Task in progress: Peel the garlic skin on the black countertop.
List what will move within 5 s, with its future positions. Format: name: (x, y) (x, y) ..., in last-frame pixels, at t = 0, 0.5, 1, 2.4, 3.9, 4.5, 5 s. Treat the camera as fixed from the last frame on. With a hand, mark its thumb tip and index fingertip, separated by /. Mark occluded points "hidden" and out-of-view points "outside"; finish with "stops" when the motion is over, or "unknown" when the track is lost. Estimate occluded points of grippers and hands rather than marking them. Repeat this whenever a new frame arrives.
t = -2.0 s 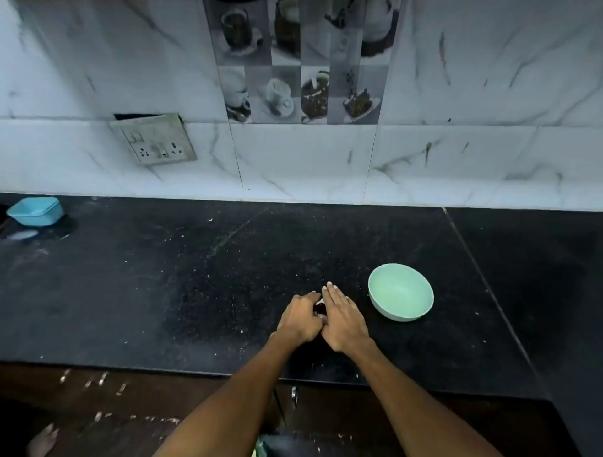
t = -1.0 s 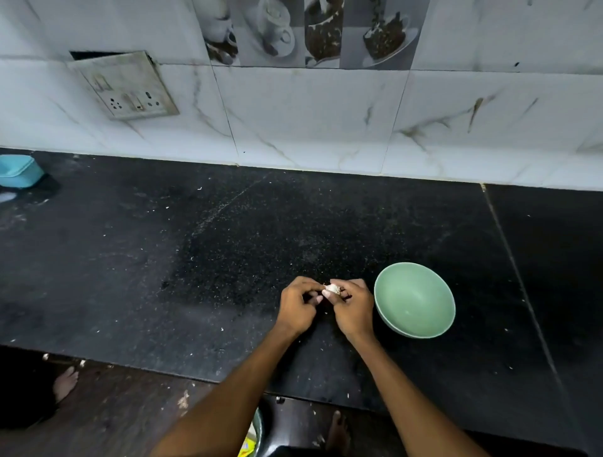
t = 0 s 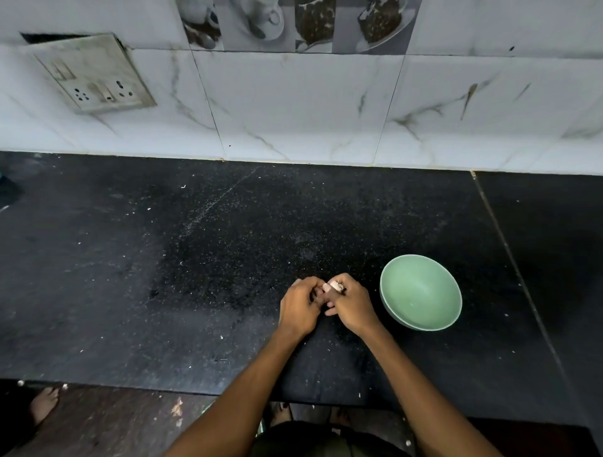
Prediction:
white garlic bulb: (334, 286) (328, 296) hidden hidden hidden hidden (316, 297)
garlic clove: hidden hidden hidden hidden hidden (301, 246) (261, 168)
left hand: (327, 293)/(327, 292) (311, 301)/(319, 301) (312, 312)/(316, 309) (297, 296)/(301, 284) (296, 296)/(300, 286) (299, 299)/(302, 286) (310, 308)/(300, 286)
right hand: (327, 285)/(328, 288) (321, 292)/(325, 295) (317, 266)/(320, 260) (302, 254)/(309, 246) (302, 266)/(306, 268) (304, 257)/(307, 259) (307, 248)/(306, 254)

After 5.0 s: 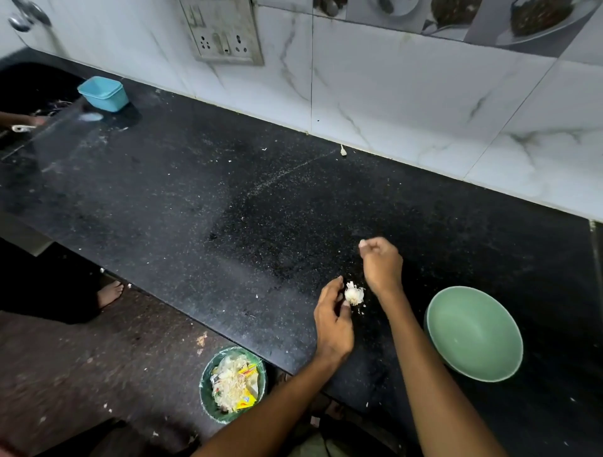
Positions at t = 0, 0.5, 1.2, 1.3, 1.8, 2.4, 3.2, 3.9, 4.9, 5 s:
white garlic bulb: (354, 294) (345, 288) (343, 282) (342, 281) (340, 281) (341, 285) (337, 282) (339, 283) (345, 284) (346, 283)
left hand: (345, 302)/(342, 278) (336, 299)/(348, 285) (342, 280)/(345, 281) (340, 278)/(346, 280) (347, 292)/(348, 281) (342, 287)/(348, 284) (341, 285)/(349, 283) (339, 285)/(349, 281) (343, 291)/(344, 284) (340, 290)/(344, 283)
right hand: (362, 243)/(359, 249) (344, 285)/(347, 275) (338, 295)/(343, 286) (342, 294)/(347, 288) (343, 283)/(345, 279) (344, 296)/(349, 284) (332, 295)/(339, 280) (361, 290)/(360, 283) (353, 284)/(350, 277) (352, 286)/(347, 277)

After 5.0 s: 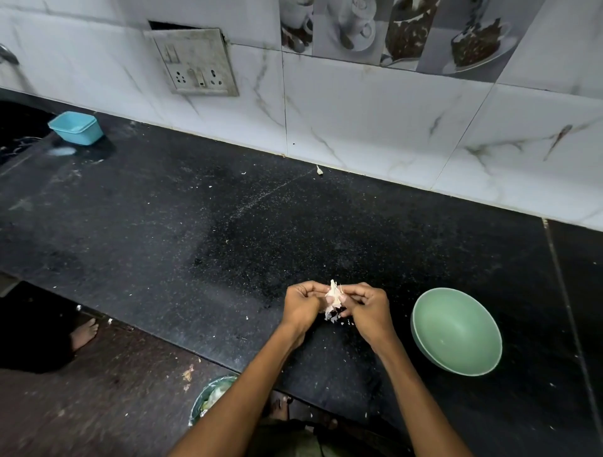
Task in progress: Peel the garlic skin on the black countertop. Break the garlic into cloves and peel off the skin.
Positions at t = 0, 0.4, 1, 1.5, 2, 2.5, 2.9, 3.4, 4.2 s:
white garlic bulb: (334, 295) (320, 280) (297, 230) (284, 210) (290, 221) (303, 263) (314, 281) (318, 291) (318, 285)
garlic clove: (319, 171) (319, 171) (319, 171) (317, 190) (314, 211) (323, 266) (331, 283) (332, 293) hidden
left hand: (329, 303)/(333, 296) (320, 285)/(323, 285) (295, 234)/(298, 230) (285, 213)/(286, 210) (292, 226)/(294, 221) (316, 266)/(316, 264) (332, 284)/(326, 285) (326, 290)/(325, 297) (334, 279)/(338, 290)
right hand: (341, 298)/(335, 289) (335, 292)/(327, 287) (312, 239)/(306, 231) (315, 185)/(311, 166) (319, 215)/(314, 207) (321, 269)/(316, 262) (328, 287)/(326, 278) (333, 300)/(326, 286) (334, 280)/(339, 277)

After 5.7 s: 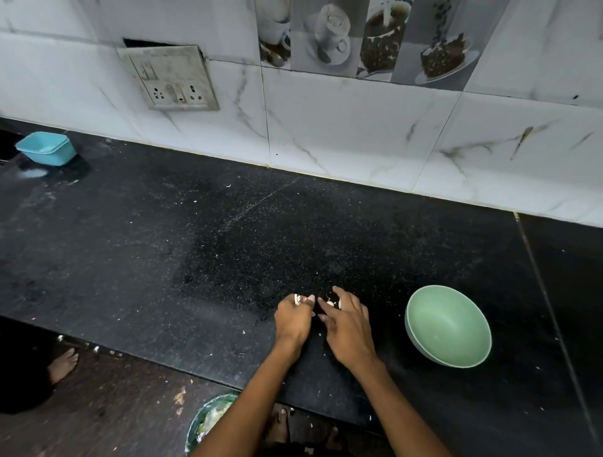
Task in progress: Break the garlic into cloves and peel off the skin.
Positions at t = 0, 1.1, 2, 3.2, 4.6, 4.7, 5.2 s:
white garlic bulb: (300, 300) (328, 305) (336, 298) (331, 301) (330, 292) (329, 291) (313, 286)
left hand: (309, 299)/(311, 307) (343, 313)/(338, 307) (335, 300)/(335, 295) (336, 302)/(339, 300) (330, 297)/(333, 291) (332, 295)/(334, 291) (314, 290)/(318, 285)
right hand: (326, 318)/(320, 298) (337, 295)/(336, 302) (347, 288)/(338, 293) (339, 296)/(337, 296) (346, 297)/(341, 291) (341, 298)/(338, 293) (349, 302)/(350, 295)

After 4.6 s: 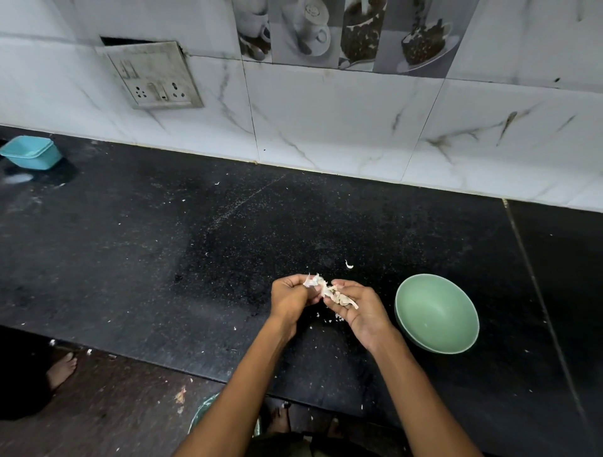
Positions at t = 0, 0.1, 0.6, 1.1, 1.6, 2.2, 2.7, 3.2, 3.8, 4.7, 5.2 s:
white garlic bulb: (319, 285) (318, 284) (303, 280) (299, 279) (304, 267) stops
garlic clove: hidden hidden hidden hidden hidden hidden hidden (357, 311) (344, 297) stops
left hand: (319, 290)/(322, 284) (321, 288)/(323, 284) (304, 284)/(307, 279) (302, 290)/(300, 272) (301, 293)/(296, 264) (311, 309)/(319, 295) (320, 318)/(331, 305) (323, 319)/(336, 306) (340, 300)/(343, 298) (341, 288)/(344, 300) (337, 285)/(342, 292)
right hand: (335, 290)/(330, 284) (330, 290)/(327, 285) (338, 294)/(339, 287) (354, 293)/(348, 289) (350, 302)/(341, 288) (348, 306)/(337, 290) (359, 329)/(352, 305) (362, 316)/(352, 299) (346, 304)/(347, 298) (342, 299)/(345, 291) (343, 294)/(346, 287)

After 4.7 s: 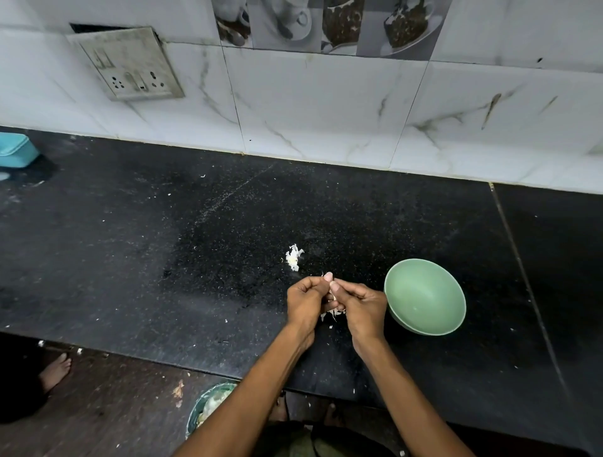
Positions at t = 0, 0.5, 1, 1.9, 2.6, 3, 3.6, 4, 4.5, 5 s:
garlic clove: (331, 285) (333, 285) (330, 281) (335, 289) (335, 284) (331, 286) (330, 285) (328, 283) (335, 332) (335, 332)
left hand: (330, 276)/(334, 288) (326, 273)/(331, 280) (325, 273)/(326, 280) (333, 292)/(331, 292) (328, 279)/(329, 279) (325, 281)/(330, 279) (325, 280)/(329, 278) (322, 279)/(327, 276) (321, 285)/(325, 276) (322, 286)/(324, 279)
right hand: (331, 287)/(334, 279) (333, 281)/(335, 275) (324, 284)/(325, 279) (322, 302)/(331, 309) (332, 289)/(330, 299) (336, 288)/(327, 289) (329, 282)/(332, 282) (331, 279)/(330, 281) (328, 278)/(328, 278) (325, 281)/(327, 280)

